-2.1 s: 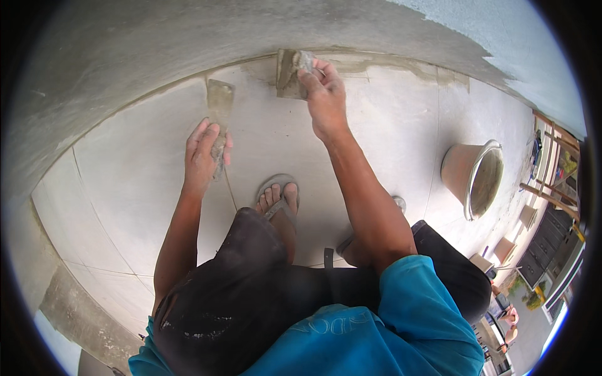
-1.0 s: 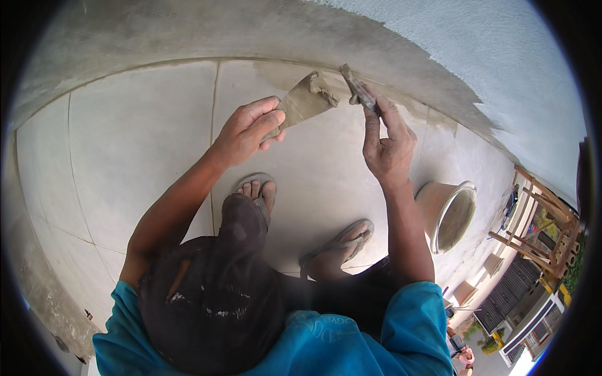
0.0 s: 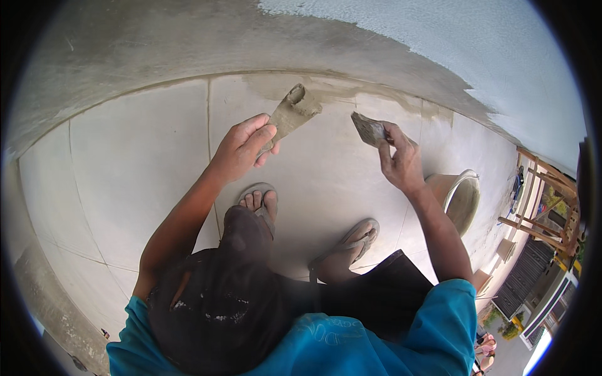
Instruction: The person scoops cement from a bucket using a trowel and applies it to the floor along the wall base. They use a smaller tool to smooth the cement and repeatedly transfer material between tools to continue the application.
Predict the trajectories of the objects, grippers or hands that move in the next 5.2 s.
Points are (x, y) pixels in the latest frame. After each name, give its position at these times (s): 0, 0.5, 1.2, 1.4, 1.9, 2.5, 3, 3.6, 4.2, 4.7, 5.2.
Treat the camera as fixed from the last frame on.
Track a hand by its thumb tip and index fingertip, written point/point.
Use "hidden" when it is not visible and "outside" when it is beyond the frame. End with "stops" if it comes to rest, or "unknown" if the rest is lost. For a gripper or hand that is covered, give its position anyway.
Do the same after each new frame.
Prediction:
cement-covered putty knife: (287, 117) (273, 145) (265, 144) (285, 141) (312, 150) (311, 145) (266, 140) (260, 153) stops
square patterned rubber pad: (370, 130) (433, 188) (411, 206) (414, 181) (371, 169) (361, 174) (408, 135) (428, 107) (439, 114) (419, 104) (436, 107)
left hand: (271, 128)/(271, 144) (263, 158)/(265, 162) (262, 158)/(263, 159) (279, 152)/(281, 148) (292, 155)/(303, 141) (283, 152)/(304, 137) (261, 151)/(261, 155) (257, 160)/(257, 164) (258, 160)/(258, 163) stops
right hand: (385, 142)/(381, 127) (438, 189)/(438, 179) (417, 202)/(413, 197) (424, 182)/(419, 173) (381, 171)/(376, 158) (370, 171)/(363, 157) (414, 134)/(413, 125) (423, 113)/(430, 107) (438, 113)/(441, 112) (417, 104)/(421, 103) (434, 107)/(437, 109)

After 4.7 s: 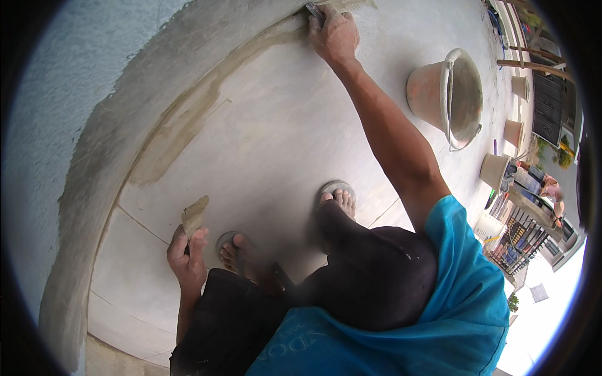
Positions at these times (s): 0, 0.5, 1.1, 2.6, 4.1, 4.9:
cement-covered putty knife: (192, 220) (192, 221) (194, 216) (196, 214) (196, 218) (166, 222)
square patterned rubber pad: (316, 13) (339, 2) (300, 19) (256, 45) (208, 81) (169, 122)
left hand: (196, 231)/(201, 228) (197, 231)/(202, 229) (198, 229)/(203, 227) (200, 225)/(205, 224) (201, 231)/(207, 229) (177, 236)/(186, 232)
right hand: (313, 16)/(319, 10) (335, 5)/(342, 3) (296, 28)/(304, 17) (253, 63)/(257, 44) (222, 83)/(229, 70) (181, 127)/(183, 114)

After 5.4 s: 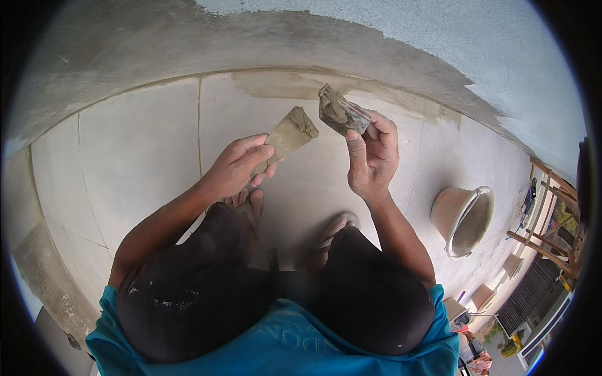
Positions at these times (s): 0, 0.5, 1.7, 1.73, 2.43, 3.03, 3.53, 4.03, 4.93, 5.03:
cement-covered putty knife: (285, 138) (307, 145) (323, 149) (322, 144) (169, 146) (191, 127) (212, 116) (177, 118) (165, 122) (164, 122)
square patterned rubber pad: (342, 113) (354, 136) (365, 131) (361, 133) (333, 173) (228, 128) (212, 152) (266, 92) (266, 78) (248, 78)
left hand: (270, 147)/(279, 159) (292, 154)/(301, 165) (310, 157)/(317, 168) (309, 155)/(316, 167) (169, 157)/(176, 140) (176, 133)/(189, 112) (195, 112)/(208, 99) (169, 127)/(171, 134) (159, 135)/(164, 140) (157, 134)/(163, 139)
right hand: (349, 133)/(357, 112) (377, 146)/(374, 130) (372, 149)/(366, 127) (369, 151)/(363, 129) (347, 166)/(332, 151) (229, 121)/(221, 114) (225, 142)/(226, 124) (261, 95)/(276, 87) (262, 82)/(270, 77) (242, 86)/(251, 80)

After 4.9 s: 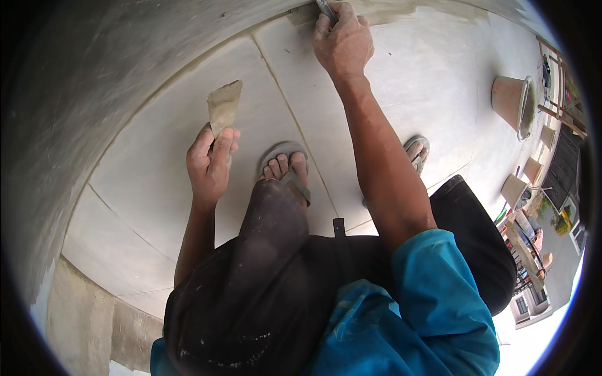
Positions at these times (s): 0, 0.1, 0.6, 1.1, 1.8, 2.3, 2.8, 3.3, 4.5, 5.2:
cement-covered putty knife: (222, 113) (219, 113) (205, 117) (197, 121) (176, 135) (152, 152) (151, 166) (147, 180) (209, 130) (219, 121)
square patterned rubber pad: (326, 11) (301, 17) (288, 27) (267, 30) (288, 18) (248, 46) (229, 47) (286, 21) (200, 88) (256, 65)
left hand: (224, 131)/(232, 134) (221, 132)/(230, 134) (210, 134)/(220, 135) (204, 136)/(212, 135) (188, 151)/(197, 147) (166, 165)/(175, 156) (165, 177)/(177, 172) (160, 187)/(162, 172) (203, 145)/(224, 146) (213, 133)/(234, 118)
right hand: (324, 17)/(330, 9) (300, 28)/(306, 18) (284, 36)/(293, 28) (268, 42)/(274, 28) (294, 25)/(301, 13) (247, 52)/(260, 41) (230, 60)/(237, 50) (278, 31)/(293, 25) (224, 99)/(199, 78) (288, 69)/(266, 32)

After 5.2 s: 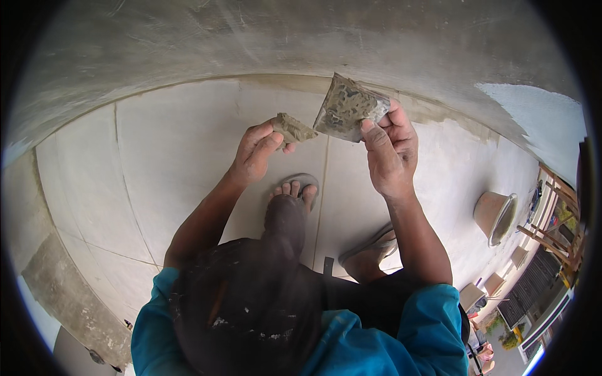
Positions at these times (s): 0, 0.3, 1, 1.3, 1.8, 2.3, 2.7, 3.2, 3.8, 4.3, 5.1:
cement-covered putty knife: (287, 130) (281, 121) (288, 123) (291, 121) (300, 140) (303, 139) (304, 138) (291, 134) (281, 134) (279, 129) (258, 124)
square patterned rubber pad: (350, 109) (360, 149) (349, 152) (354, 152) (405, 125) (389, 96) (425, 110) (378, 92) (422, 109) (341, 84) (380, 91)
left hand: (279, 135)/(297, 134) (270, 121)/(282, 105) (265, 124)/(287, 104) (264, 119)/(291, 103) (286, 141)/(301, 131) (288, 142)/(300, 133) (288, 141)/(297, 135) (282, 139)/(286, 139) (271, 139)/(274, 142) (272, 134)/(274, 138) (254, 135)/(260, 133)
right hand: (368, 122)/(366, 94) (378, 147)/(370, 124) (364, 145)/(347, 128) (370, 148)/(352, 130) (410, 125)/(411, 118) (378, 105)/(391, 94) (424, 111)/(429, 108) (367, 101)/(380, 92) (424, 111)/(431, 108) (331, 96)/(342, 89) (374, 101)/(383, 97)

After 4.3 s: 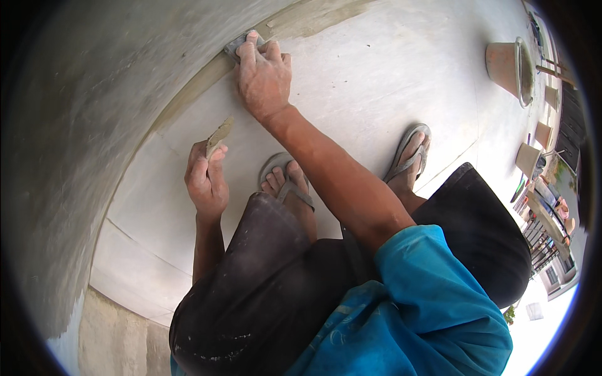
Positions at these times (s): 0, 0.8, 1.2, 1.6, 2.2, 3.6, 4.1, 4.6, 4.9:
cement-covered putty knife: (216, 140) (197, 152) (184, 161) (162, 174) (179, 171) (218, 126) (226, 136) (222, 136) (215, 137)
square patterned rubber pad: (242, 45) (287, 17) (195, 85) (230, 56) (199, 121) (268, 104) (273, 74) stops
left hand: (214, 151)/(219, 151) (200, 164)/(205, 157) (192, 168)/(195, 157) (174, 185)/(180, 173) (179, 184)/(194, 175) (208, 137)/(233, 139) (217, 146)/(236, 143) (214, 148)/(234, 145) (208, 148)/(225, 140)
right hand: (244, 63)/(247, 49) (290, 30)/(295, 20) (202, 97)/(206, 85) (236, 70)/(238, 57) (200, 111)/(194, 98) (281, 98)/(258, 75) (293, 70)/(282, 45) (292, 64)/(281, 48) (292, 63)/(279, 47)

